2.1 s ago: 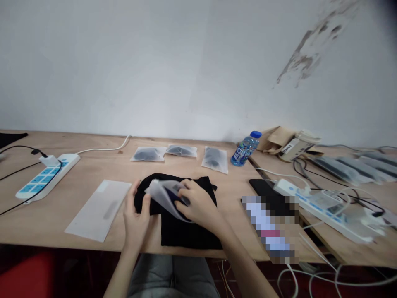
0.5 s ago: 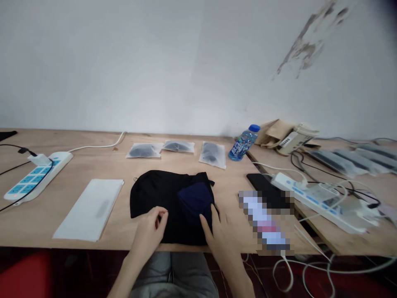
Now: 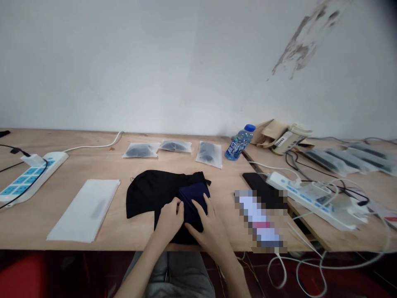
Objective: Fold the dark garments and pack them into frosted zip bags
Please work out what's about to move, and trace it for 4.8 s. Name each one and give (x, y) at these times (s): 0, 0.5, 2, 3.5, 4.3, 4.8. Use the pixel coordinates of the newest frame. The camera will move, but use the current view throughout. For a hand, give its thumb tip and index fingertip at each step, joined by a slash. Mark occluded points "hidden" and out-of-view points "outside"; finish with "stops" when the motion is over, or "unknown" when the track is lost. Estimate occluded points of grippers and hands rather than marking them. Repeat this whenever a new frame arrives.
navy garment: (194, 203) (193, 198) (161, 214) (149, 216) (170, 211) (173, 208)
left hand: (182, 202)/(184, 207) (191, 202)/(186, 200) (158, 223)/(154, 215) (94, 212)/(93, 205) (144, 169)/(141, 168) (148, 185)/(150, 183)
right hand: (193, 220)/(194, 200) (204, 209)/(197, 202) (187, 216)/(192, 206) (216, 225)/(211, 218) (207, 175)/(205, 176) (210, 178)/(207, 178)

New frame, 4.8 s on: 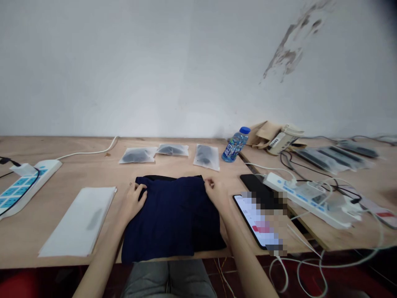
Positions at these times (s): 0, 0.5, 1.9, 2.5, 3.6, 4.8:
navy garment: (171, 217) (182, 209) stops
frosted zip bag: (207, 156) hidden (159, 212) (162, 213) (160, 208) (71, 223)
navy garment: hidden hidden (163, 207) (164, 211) (162, 209) (158, 232)
left hand: (145, 191)/(147, 188) (145, 191)/(146, 188) (168, 236)/(164, 252) (161, 233)/(161, 250) (140, 197)/(143, 200) (151, 231)/(143, 229)

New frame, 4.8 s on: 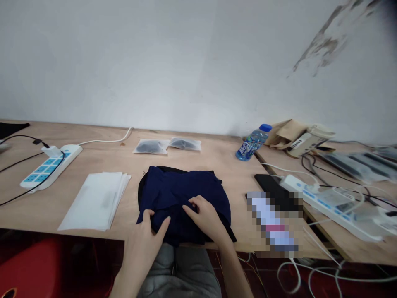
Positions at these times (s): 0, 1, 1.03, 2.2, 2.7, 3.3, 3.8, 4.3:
navy garment: (169, 219) (160, 206) (160, 206) (198, 207) (194, 201) (180, 208) (178, 210) (176, 206)
left hand: (164, 217)/(155, 215) (150, 197)/(147, 200) (150, 197)/(147, 201) (186, 200)/(180, 203) (162, 187)/(163, 191) (143, 193)/(138, 189) (128, 233)/(140, 213) (179, 244)/(179, 216)
right hand: (185, 204)/(187, 205) (161, 217)/(166, 208) (160, 216)/(163, 209) (216, 208)/(221, 199) (223, 205)/(232, 198) (219, 190)/(219, 187) (209, 242)/(196, 222) (206, 228)/(191, 219)

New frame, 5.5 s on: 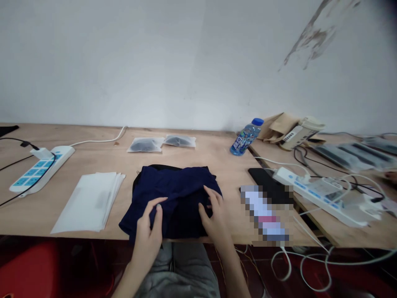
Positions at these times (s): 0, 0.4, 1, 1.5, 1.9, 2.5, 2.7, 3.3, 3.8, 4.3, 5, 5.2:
navy garment: (171, 195) (161, 190) (175, 201) (175, 207) (176, 204) (174, 204) (173, 205) (178, 200) (175, 199) (176, 177) stops
frosted zip bag: (180, 141) (180, 141) (180, 141) (180, 141) (180, 141) (180, 141) (180, 141) (180, 141) (180, 141) (180, 141) (165, 215) (165, 227)
navy garment: hidden hidden hidden hidden hidden hidden hidden hidden hidden hidden (162, 221) (160, 232)
left hand: (159, 206)/(165, 199) (126, 170)/(133, 168) (128, 161)/(130, 160) (166, 211)/(163, 190) (166, 206)/(162, 186) (142, 173)/(142, 171) (142, 165)/(141, 165) (170, 192)/(167, 175) (169, 195)/(164, 176) (169, 195)/(164, 176) (136, 180)/(143, 177) (153, 185)/(156, 184)
right hand: (202, 202)/(203, 186) (198, 189)/(192, 186) (224, 172)/(223, 175) (194, 199)/(193, 187) (195, 202)/(198, 189) (211, 176)/(212, 177) (212, 176)/(210, 175) (198, 184)/(199, 175) (199, 171)/(197, 170) (190, 140)/(190, 142) (201, 201)/(200, 207) (204, 198)/(203, 204)

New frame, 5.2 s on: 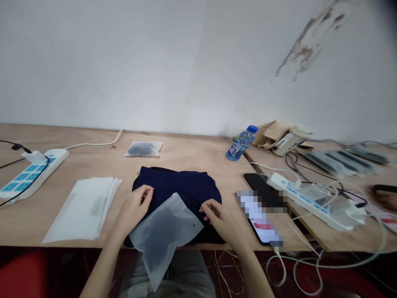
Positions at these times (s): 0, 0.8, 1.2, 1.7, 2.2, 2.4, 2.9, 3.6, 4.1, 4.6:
frosted zip bag: (164, 235) (181, 222) (180, 195) (170, 205) (171, 178) (172, 186) (120, 204) (83, 209) stops
navy garment: (158, 240) (178, 230) (176, 200) (169, 205) (172, 176) (172, 182) (184, 201) (181, 201) (184, 202) (181, 199)
left hand: (152, 191)/(155, 190) (173, 200)/(176, 205) (141, 192)/(144, 191) (144, 204)/(147, 201) (139, 196)/(128, 183) (147, 197)/(145, 189) (101, 199)/(102, 202) (123, 201)/(123, 199) (179, 209)/(176, 195) (171, 204)/(167, 192)
right hand: (203, 204)/(201, 210) (196, 191)/(196, 195) (215, 188)/(214, 190) (180, 205)/(175, 194) (185, 182)/(181, 179) (184, 190)/(179, 184) (188, 195)/(186, 198) (196, 195)/(193, 191) (198, 214)/(191, 198) (190, 208)/(190, 200)

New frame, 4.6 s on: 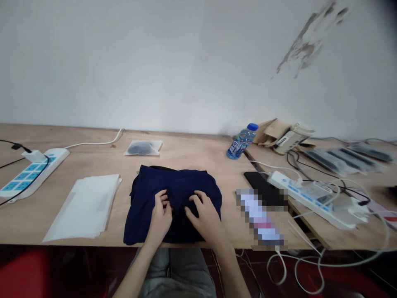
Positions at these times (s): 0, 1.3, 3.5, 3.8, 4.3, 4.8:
navy garment: (181, 198) (196, 186) (179, 189) (174, 201) stops
left hand: (170, 202)/(167, 191) (173, 196)/(174, 198) (132, 155)/(134, 157) (139, 171)/(135, 167) (135, 221)/(132, 221) (133, 209)/(132, 203)
right hand: (190, 206)/(189, 199) (211, 183)/(207, 166) (230, 162)/(226, 167) (211, 176)/(212, 175) (191, 228)/(196, 217) (191, 209)/(190, 216)

